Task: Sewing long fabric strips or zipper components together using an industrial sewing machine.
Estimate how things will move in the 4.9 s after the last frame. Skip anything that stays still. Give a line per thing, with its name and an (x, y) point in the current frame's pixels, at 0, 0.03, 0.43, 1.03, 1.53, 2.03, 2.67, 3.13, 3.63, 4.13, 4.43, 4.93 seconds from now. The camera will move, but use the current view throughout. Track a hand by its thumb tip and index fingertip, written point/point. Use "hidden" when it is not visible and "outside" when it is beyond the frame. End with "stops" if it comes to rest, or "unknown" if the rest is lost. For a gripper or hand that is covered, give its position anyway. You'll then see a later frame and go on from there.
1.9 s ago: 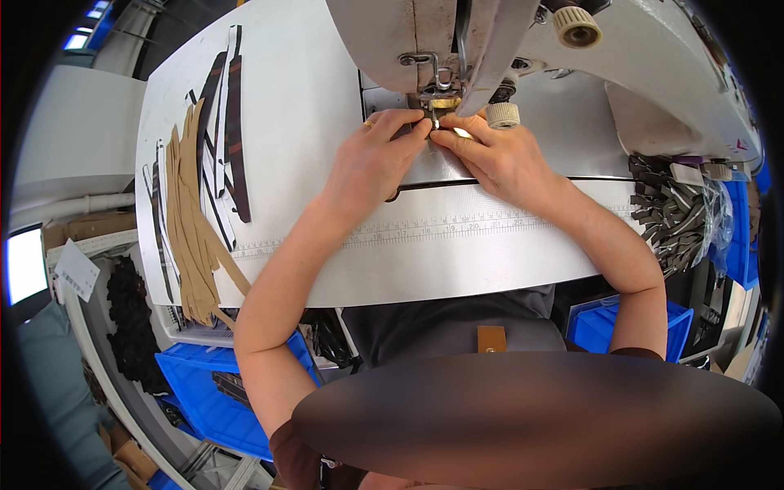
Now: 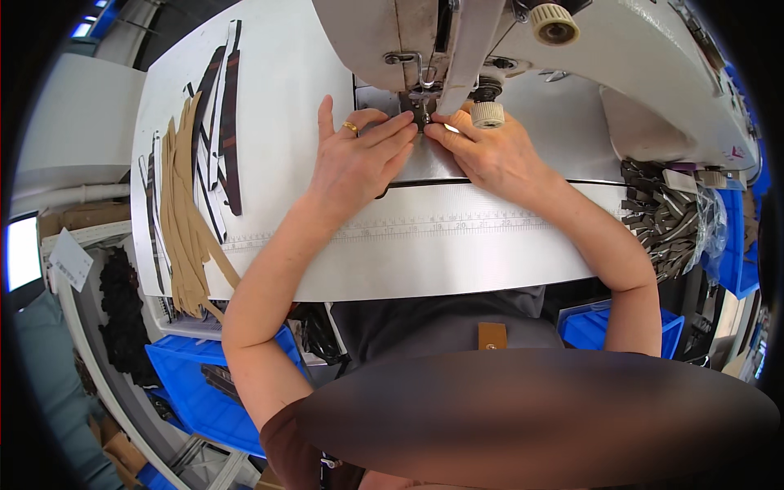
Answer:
plaid zipper panel: (421, 113) (421, 113) (419, 113) (327, 14) (279, 111) (439, 254) (413, 261) (467, 242) (476, 211) (446, 209) stops
tan fabric strip: (200, 228) (200, 228) (200, 228) (200, 228) (200, 228) (201, 241) (377, 238) (408, 231) (422, 216) (416, 222) stops
left hand: (406, 147)/(409, 130) (406, 147)/(409, 130) (404, 133)/(408, 115) (327, 15)/(316, 9) (271, 100)/(278, 86) (230, 263)/(221, 249) (388, 304)/(379, 274) (406, 208)/(407, 168) (427, 165)/(422, 128) (403, 151)/(414, 132) (400, 148)/(406, 135) (405, 149)/(418, 124)
right hand: (452, 148)/(433, 130) (452, 148)/(433, 130) (455, 135)/(437, 120) (460, 138)/(450, 121) (457, 180)/(435, 133) (444, 195)/(419, 163) (420, 241)/(373, 227) (486, 214)/(454, 185) (498, 161)/(478, 139) (462, 156)/(449, 145) stops

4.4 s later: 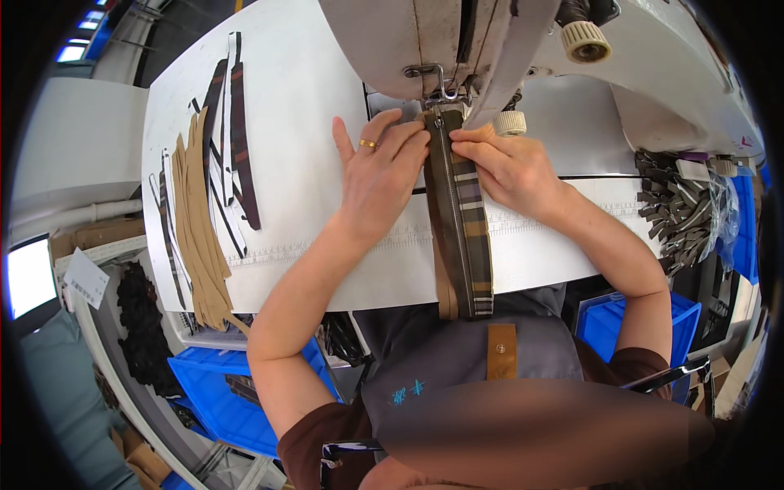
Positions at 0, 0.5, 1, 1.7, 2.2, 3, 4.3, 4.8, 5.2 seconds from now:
tan fabric strip: (436, 227) (436, 222) (436, 220) (442, 218) (442, 218) (442, 218) (440, 242) stops
dark plaid fabric strip: (240, 145) (240, 145) (240, 145) (240, 145) (237, 139) (349, 212) (425, 224) stops
left hand: (416, 152)/(422, 139) (421, 153)/(432, 127) (421, 150)/(431, 128) (296, 147)/(282, 121) (276, 173)/(258, 146) (356, 248)/(347, 211) (413, 156)/(426, 131) (410, 161)/(422, 140) (406, 159)/(422, 137)
right hand: (475, 162)/(463, 147) (475, 160)/(461, 145) (457, 170)/(448, 142) (460, 165)/(448, 139) (457, 163)/(447, 139) (460, 160)/(450, 136) (453, 169)/(449, 144) stops

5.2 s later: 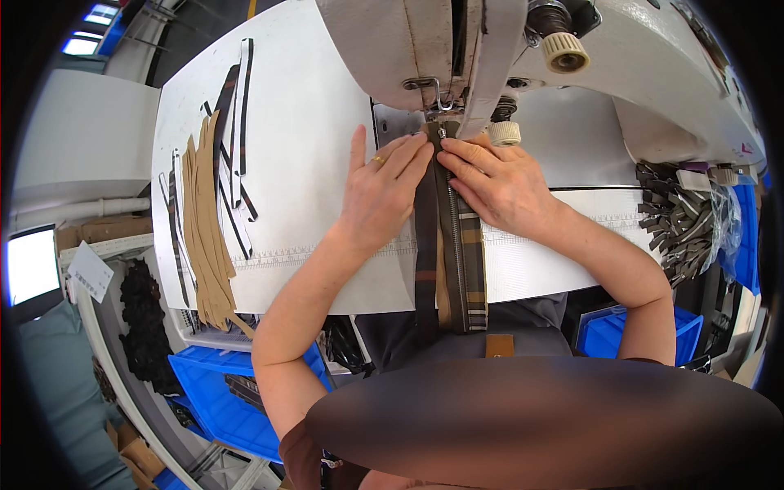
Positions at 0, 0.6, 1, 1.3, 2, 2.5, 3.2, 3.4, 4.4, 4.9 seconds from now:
tan fabric strip: (441, 251) (441, 256) (439, 255) (443, 283) (447, 300) (447, 303) hidden hidden hidden hidden
dark plaid fabric strip: (426, 233) (428, 231) (426, 230) (434, 231) (436, 231) (437, 232) (442, 231) (442, 231) (440, 222) (440, 224)
left hand: (409, 170)/(425, 148) (417, 164)/(435, 146) (419, 163)/(433, 143) (422, 166)/(441, 140) (434, 168)/(439, 142) (414, 165)/(438, 135) (414, 173)/(441, 144) (410, 175)/(443, 145) (414, 163)/(434, 139) (420, 163)/(433, 139)
right hand: (457, 182)/(448, 156) (458, 186)/(453, 159) (457, 186)/(452, 159) (461, 182)/(458, 152) (458, 182)/(458, 148) (460, 177)/(459, 141) (459, 178)/(462, 143) (456, 178)/(462, 143) (470, 155)/(467, 123) (478, 147)/(468, 127)

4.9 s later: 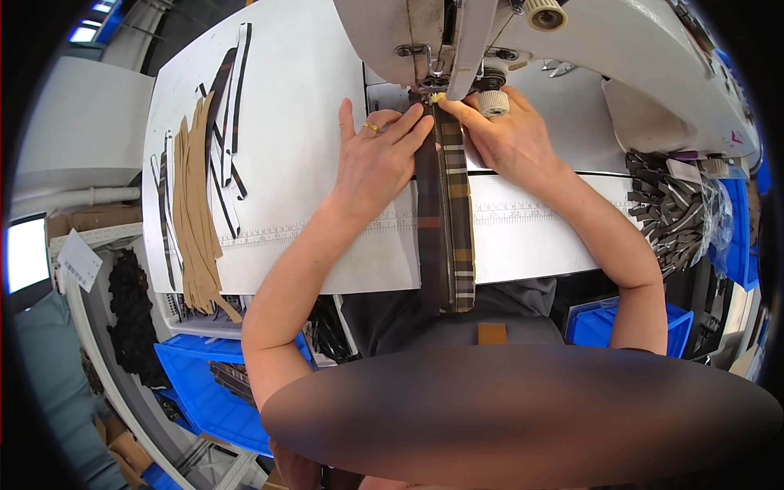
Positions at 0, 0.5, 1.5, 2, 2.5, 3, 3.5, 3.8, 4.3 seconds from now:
tan fabric strip: hidden (429, 229) (429, 229) (427, 228) (431, 278) (443, 306) hidden hidden hidden
dark plaid fabric strip: (429, 203) (387, 222) (415, 199) (414, 199) (420, 201) (430, 203) stops
left hand: (411, 145)/(424, 120) (420, 208)/(426, 192) (425, 267)/(433, 252) (420, 265)/(436, 252) (411, 275)/(429, 259) (413, 270)/(438, 256) (420, 273)/(449, 257) (437, 275)/(447, 256) (439, 275)/(443, 256)
right hand: (469, 130)/(459, 109) (505, 188)/(495, 163) (469, 297)/(461, 289) (463, 299)/(455, 289) (456, 298)/(446, 288) (465, 297)/(458, 288) (468, 300)/(464, 292) (483, 272)/(461, 257) (475, 290)/(455, 271)

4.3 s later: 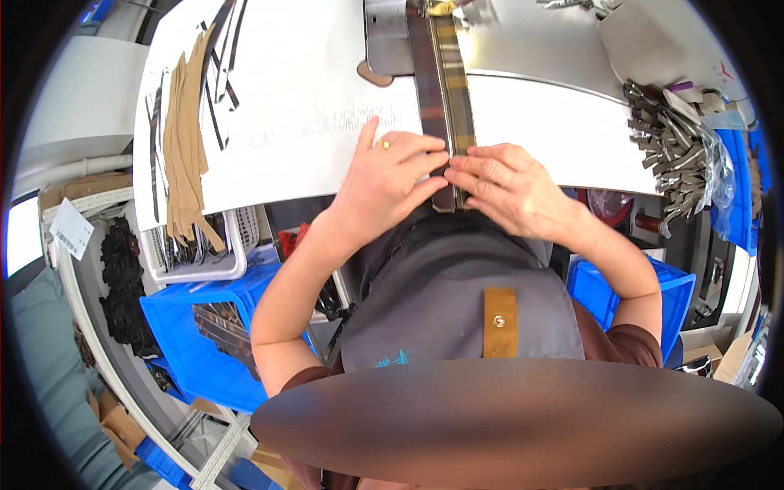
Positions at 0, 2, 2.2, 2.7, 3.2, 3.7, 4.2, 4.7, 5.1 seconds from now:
plaid zipper panel: (454, 100) (447, 70) (446, 66) (444, 46) (443, 33) (438, 26) (431, 25) stops
dark plaid fabric strip: (431, 104) (426, 82) (425, 79) (425, 55) (428, 54) (415, 24) (415, 19) (421, 23) (422, 22)
left hand: (436, 182)/(440, 159) (419, 65)/(416, 42) (417, 62)/(415, 41) (419, 65)/(416, 40) (426, 71)/(421, 36) (417, 70)/(419, 42) (410, 47)/(415, 35) stops
right hand: (474, 201)/(453, 172) (472, 182)/(450, 158) (474, 179)/(449, 157) (470, 141)/(449, 117) (463, 103)/(444, 80) (454, 73)/(435, 53) (454, 55)/(445, 36) stops

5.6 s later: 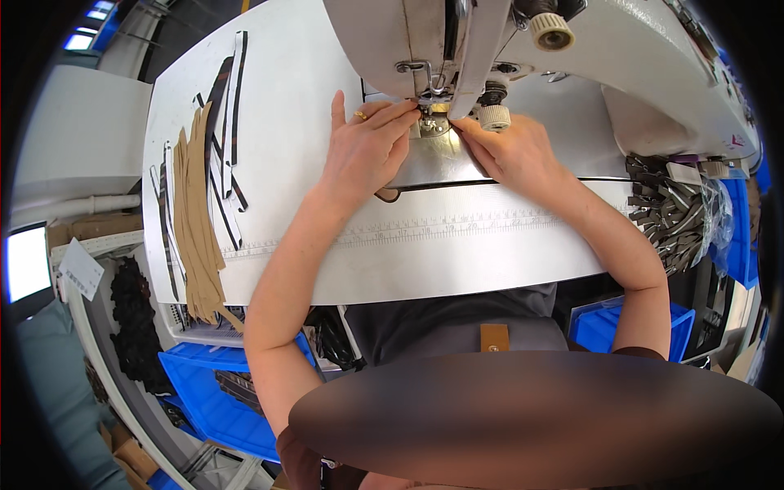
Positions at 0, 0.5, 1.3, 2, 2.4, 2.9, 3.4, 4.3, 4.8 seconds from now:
plaid zipper panel: (432, 108) (352, 153) (215, 261) (361, 335) (375, 330) (383, 331) (385, 336) (224, 415) (224, 415)
tan fabric strip: hidden hidden (224, 243) (355, 318) (371, 320) (377, 321) (380, 328) hidden hidden
left hand: (402, 129)/(412, 116) (350, 13)/(355, 12) (211, 208)/(230, 191) (367, 315)/(391, 330) (388, 317)/(407, 331) (387, 320)/(410, 338) (381, 315)/(415, 339) (220, 318)/(202, 311) (189, 265)/(190, 264)
right hand: (467, 136)/(455, 120) (483, 136)/(472, 122) (461, 92)/(457, 98) (371, 253)/(373, 251) (401, 257)/(394, 252) (397, 218)/(394, 213) (407, 180)/(406, 177) (413, 180)/(400, 181) (240, 243)/(224, 239)

